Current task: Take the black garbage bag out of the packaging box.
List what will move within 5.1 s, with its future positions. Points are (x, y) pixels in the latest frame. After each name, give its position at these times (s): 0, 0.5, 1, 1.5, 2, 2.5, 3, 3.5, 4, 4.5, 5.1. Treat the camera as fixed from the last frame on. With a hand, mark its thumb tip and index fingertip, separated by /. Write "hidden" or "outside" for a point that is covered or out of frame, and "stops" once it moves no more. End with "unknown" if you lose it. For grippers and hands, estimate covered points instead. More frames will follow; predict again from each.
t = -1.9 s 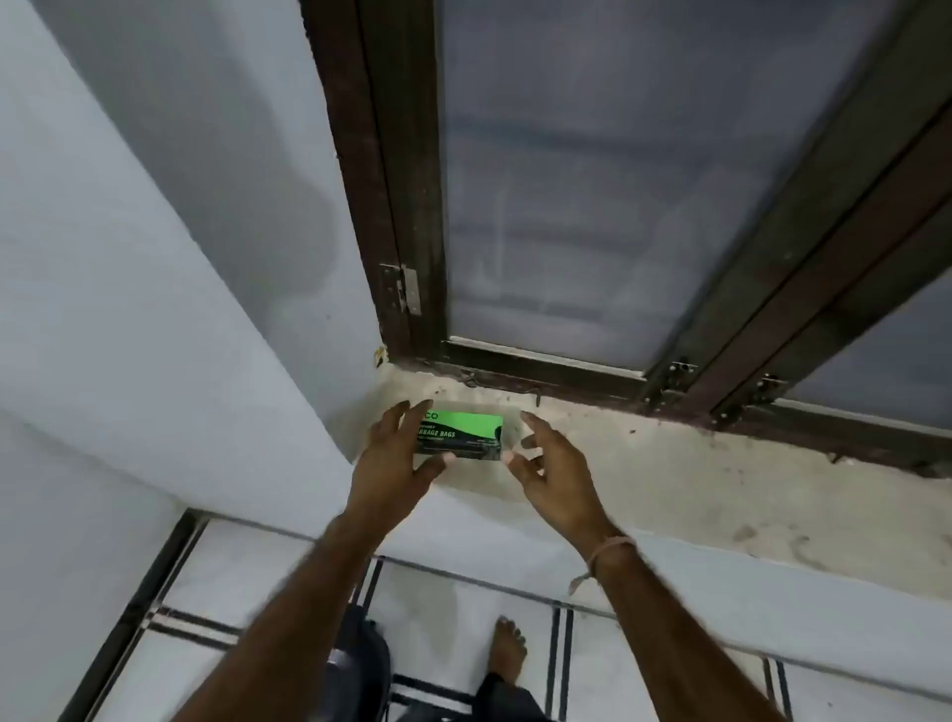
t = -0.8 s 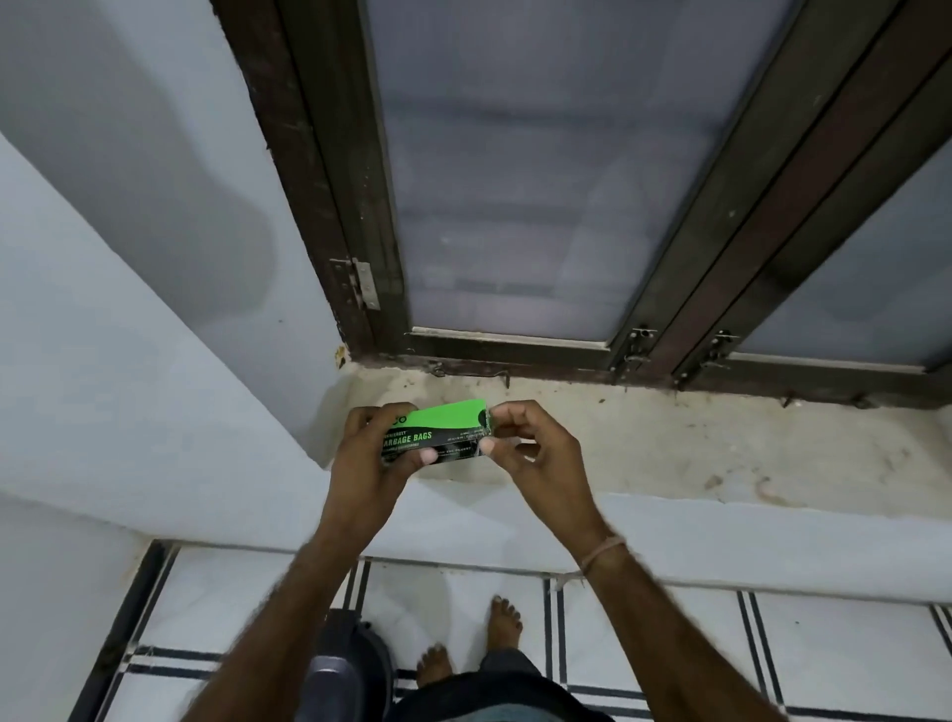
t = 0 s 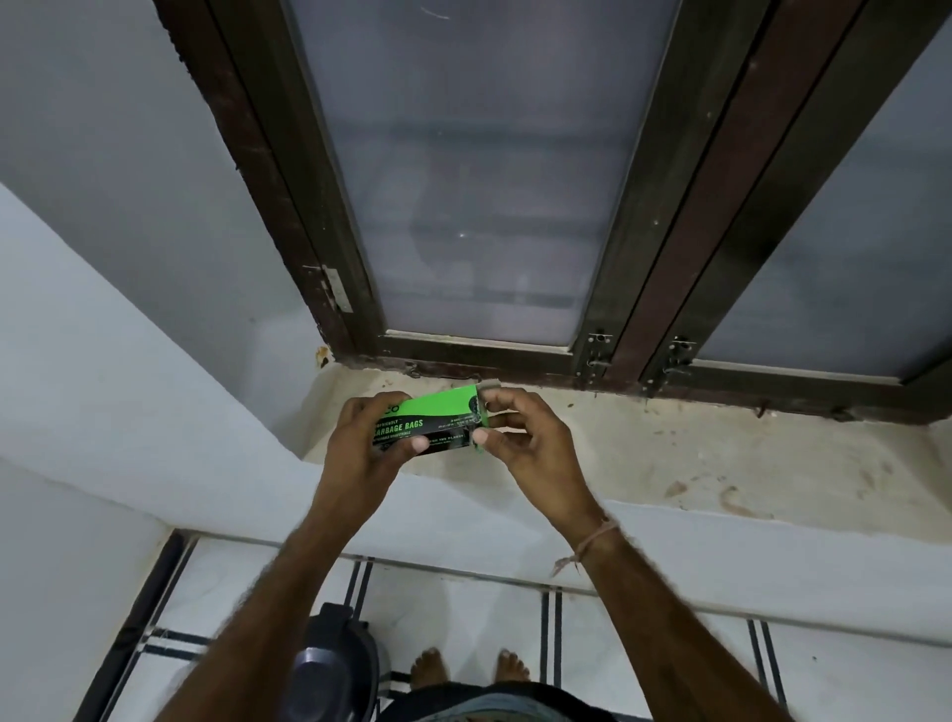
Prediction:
green and black garbage bag box: (428, 420) (435, 409) (390, 404) (400, 418) stops
roll of black garbage bags: hidden hidden (506, 415) (490, 424) (467, 453) (466, 484) (460, 483) (466, 489) (465, 490) (465, 489) (456, 483)
left hand: (424, 439)/(408, 400) (429, 422)/(425, 372) (387, 422)/(380, 385) (433, 416)/(410, 395) (438, 421)/(468, 420) (452, 424)/(485, 432) (454, 420)/(485, 431) (462, 422)/(489, 437) (456, 424)/(488, 442) (453, 426)/(486, 441) (439, 425)/(485, 436)
right hand: (477, 431)/(482, 398) (504, 397)/(478, 407) (525, 410)/(515, 407) (508, 419)/(501, 409) (481, 402)/(480, 434) (465, 417)/(462, 426) (478, 412)/(471, 429) (483, 421)/(480, 438) (477, 434)/(484, 455) (483, 435)/(489, 458) (479, 424)/(474, 435)

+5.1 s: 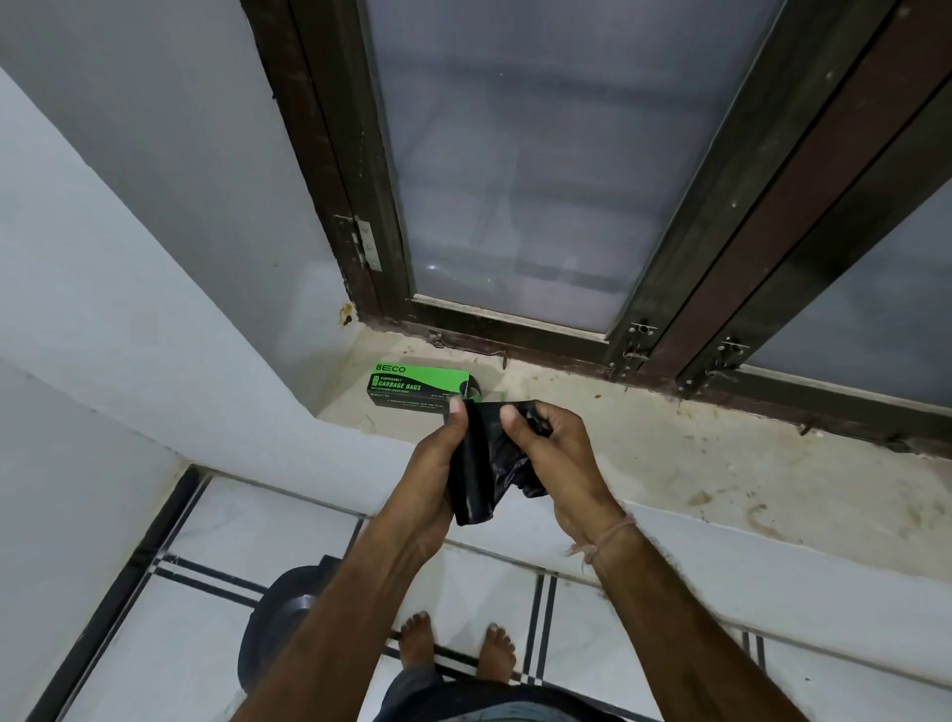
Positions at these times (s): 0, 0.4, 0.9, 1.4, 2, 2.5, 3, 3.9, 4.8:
roll of black garbage bags: (470, 463) (445, 450) (426, 436) (403, 455) (392, 461) (374, 451) (385, 449) (408, 430) (516, 386)
single black garbage bag: (518, 454) (500, 439) (480, 440) (457, 466) (429, 479) (414, 475) (433, 472) (469, 475) (553, 454)
left hand: (460, 401)/(505, 418) (438, 390)/(485, 405) (412, 373)/(459, 393) (397, 385)/(443, 406) (384, 398)/(441, 419) (363, 389)/(432, 401) (378, 385)/(439, 405) (393, 385)/(414, 384) (447, 411)/(427, 359)
right hand: (501, 405)/(494, 416) (509, 388)/(488, 401) (478, 399)/(467, 405) (438, 411)/(443, 449) (440, 413)/(400, 435) (454, 408)/(394, 437) (466, 407)/(414, 435) (463, 407)/(439, 420) (539, 385)/(533, 383)

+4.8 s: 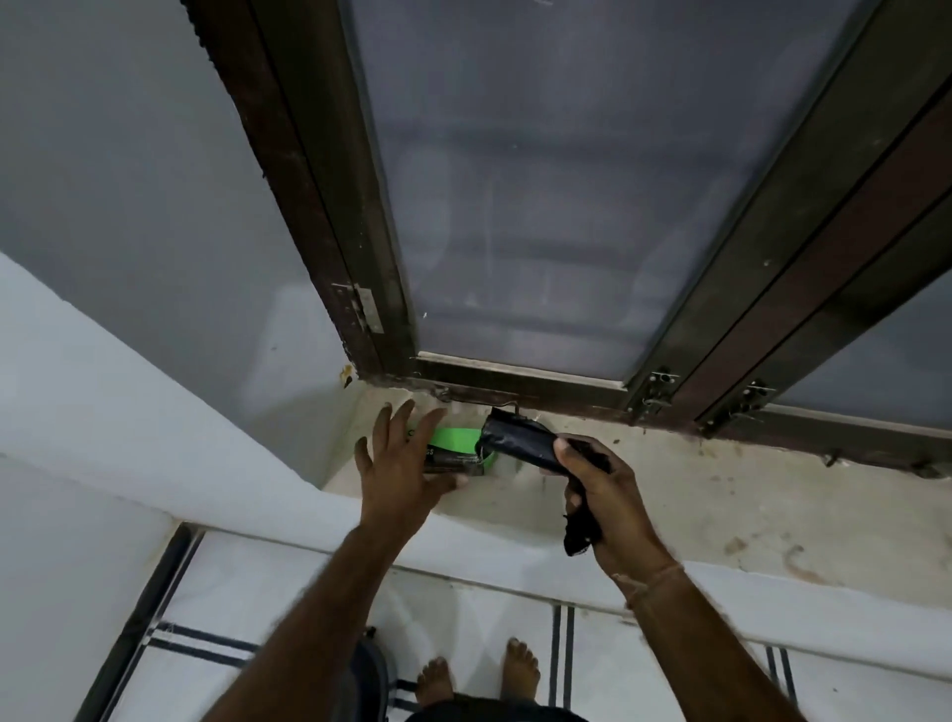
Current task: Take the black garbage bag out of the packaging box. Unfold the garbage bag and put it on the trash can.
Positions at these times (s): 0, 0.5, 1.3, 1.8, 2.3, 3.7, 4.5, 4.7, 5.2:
green and black garbage bag box: (440, 448) (427, 438) (430, 452) (461, 455) (467, 459) (467, 458) (443, 458) stops
single black garbage bag: (583, 518) (601, 512) (595, 508) (576, 507) (575, 497) (563, 480) (508, 525) (461, 558) (280, 687)
left hand: (463, 474)/(436, 417) (444, 466)/(425, 417) (449, 477)/(424, 432) (477, 478)/(457, 432) (487, 477)/(456, 435) (485, 484)/(470, 434) (490, 487)/(496, 495) (439, 504)/(468, 516) (225, 660)/(255, 656)
right hand: (561, 444)/(553, 440) (567, 447)/(562, 436) (550, 452)/(545, 430) (537, 439)/(541, 429) (538, 453)/(538, 430) (519, 440)/(521, 434) (511, 451)/(469, 475) (445, 484)/(426, 515) (284, 640)/(286, 650)

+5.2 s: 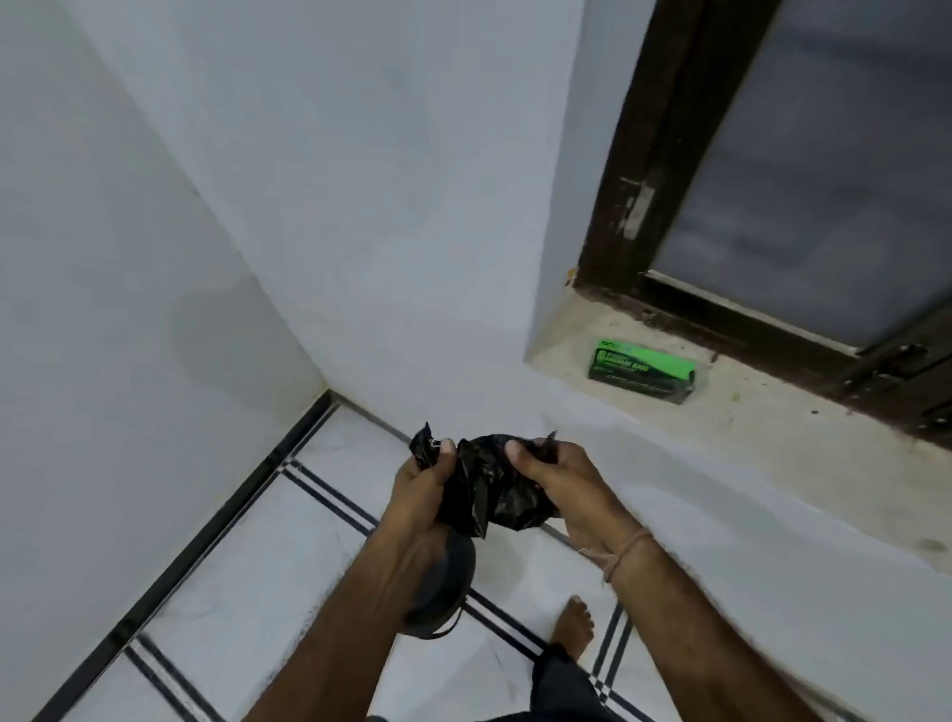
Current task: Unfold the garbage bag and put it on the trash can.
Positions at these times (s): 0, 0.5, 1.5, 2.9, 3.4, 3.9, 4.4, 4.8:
single black garbage bag: (488, 481) (213, 614) outside outside outside (130, 690) outside (117, 640)
left hand: (453, 445)/(465, 456) (164, 567)/(227, 529) (37, 679)/(70, 691) outside/(34, 647) (43, 637)/(58, 662) (57, 605)/(95, 621) (101, 710)/outside (125, 623)/(130, 648)
right hand: (507, 444)/(499, 456) (219, 531)/(216, 557) (117, 659)/(115, 665) outside/(29, 642) (61, 640)/(46, 661) (268, 624)/(224, 636) (225, 587)/(193, 624) (102, 635)/(147, 634)

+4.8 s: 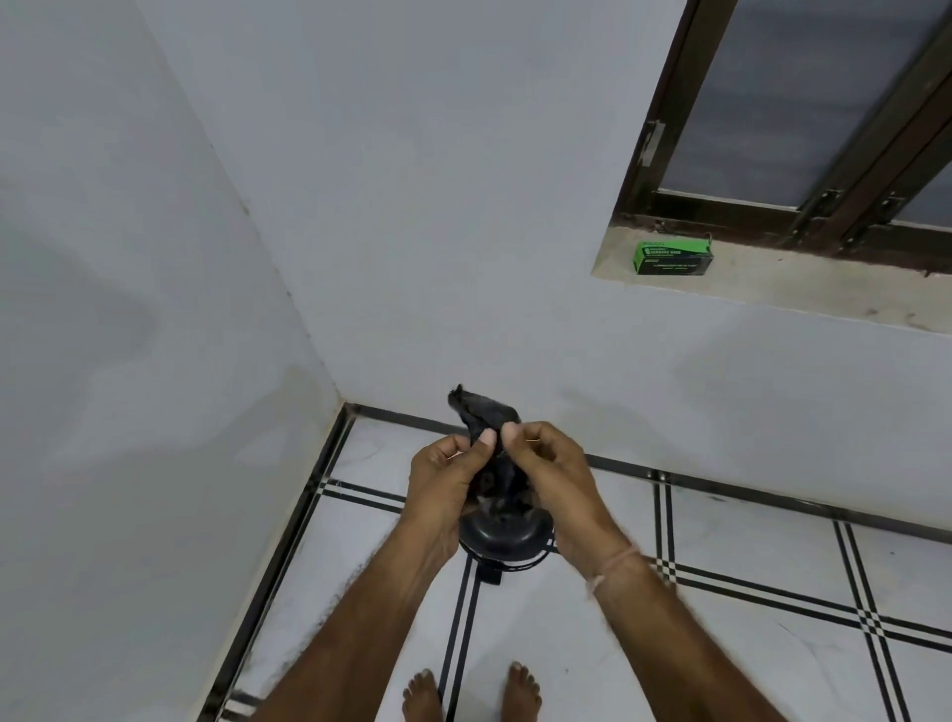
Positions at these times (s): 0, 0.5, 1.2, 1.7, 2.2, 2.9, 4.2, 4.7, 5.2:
single black garbage bag: (492, 447) (498, 443) (486, 480) (484, 495) (491, 502) (508, 500) (508, 469) (479, 469) (442, 467)
left hand: (494, 433)/(498, 453) (469, 433)/(481, 444) (407, 435)/(449, 448) (380, 451)/(439, 464) (383, 480)/(409, 476) (407, 506)/(426, 505) (444, 456)/(453, 442) (405, 458)/(407, 436) (373, 447)/(383, 421)
right hand: (500, 429)/(503, 444) (527, 423)/(517, 438) (539, 436)/(520, 460) (567, 462)/(548, 464) (583, 475)/(568, 467) (630, 435)/(594, 454) (561, 424)/(535, 447) (546, 421)/(521, 438) (516, 441)/(511, 438)

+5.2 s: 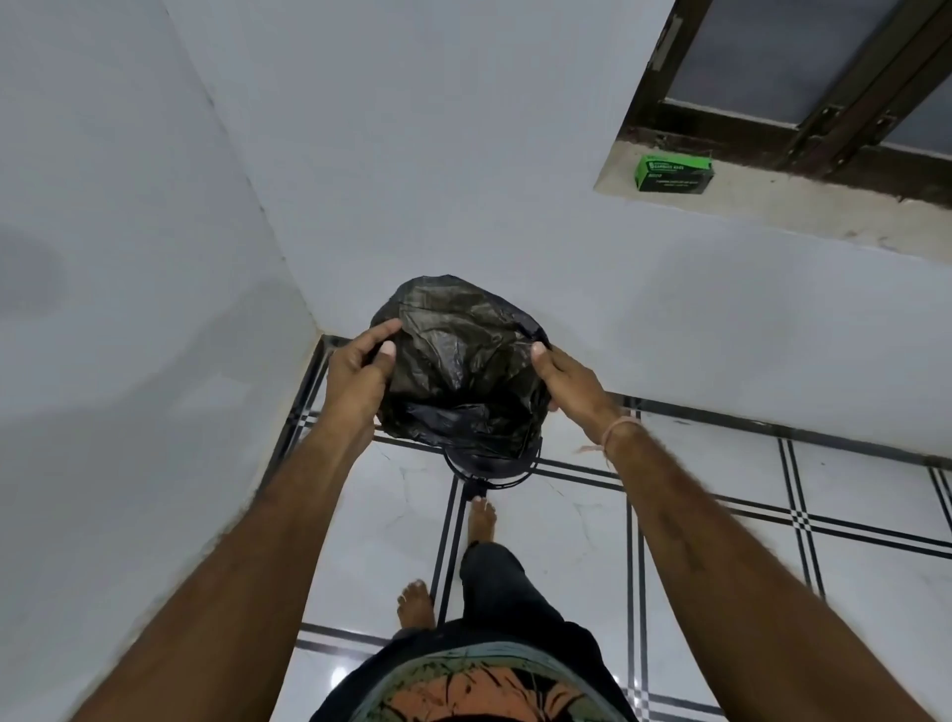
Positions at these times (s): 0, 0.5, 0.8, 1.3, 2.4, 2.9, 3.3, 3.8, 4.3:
single black garbage bag: (461, 372) (461, 345) (479, 342) (487, 404) (488, 424) (489, 423) (490, 424) (489, 424) (494, 416)
left hand: (392, 351)/(401, 326) (398, 319)/(397, 294) (427, 323)/(425, 302) (452, 400)/(448, 387) (455, 397)/(441, 400) (464, 393)/(462, 393) (468, 391)/(469, 388) (457, 395)/(456, 401) (465, 378)/(464, 391)
right hand: (536, 344)/(525, 345) (539, 309)/(521, 333) (544, 312)/(523, 334) (538, 376)/(522, 394) (528, 405)/(520, 412) (522, 408)/(521, 410) (524, 416)/(523, 414) (528, 410)/(527, 408) (530, 388)/(524, 394)

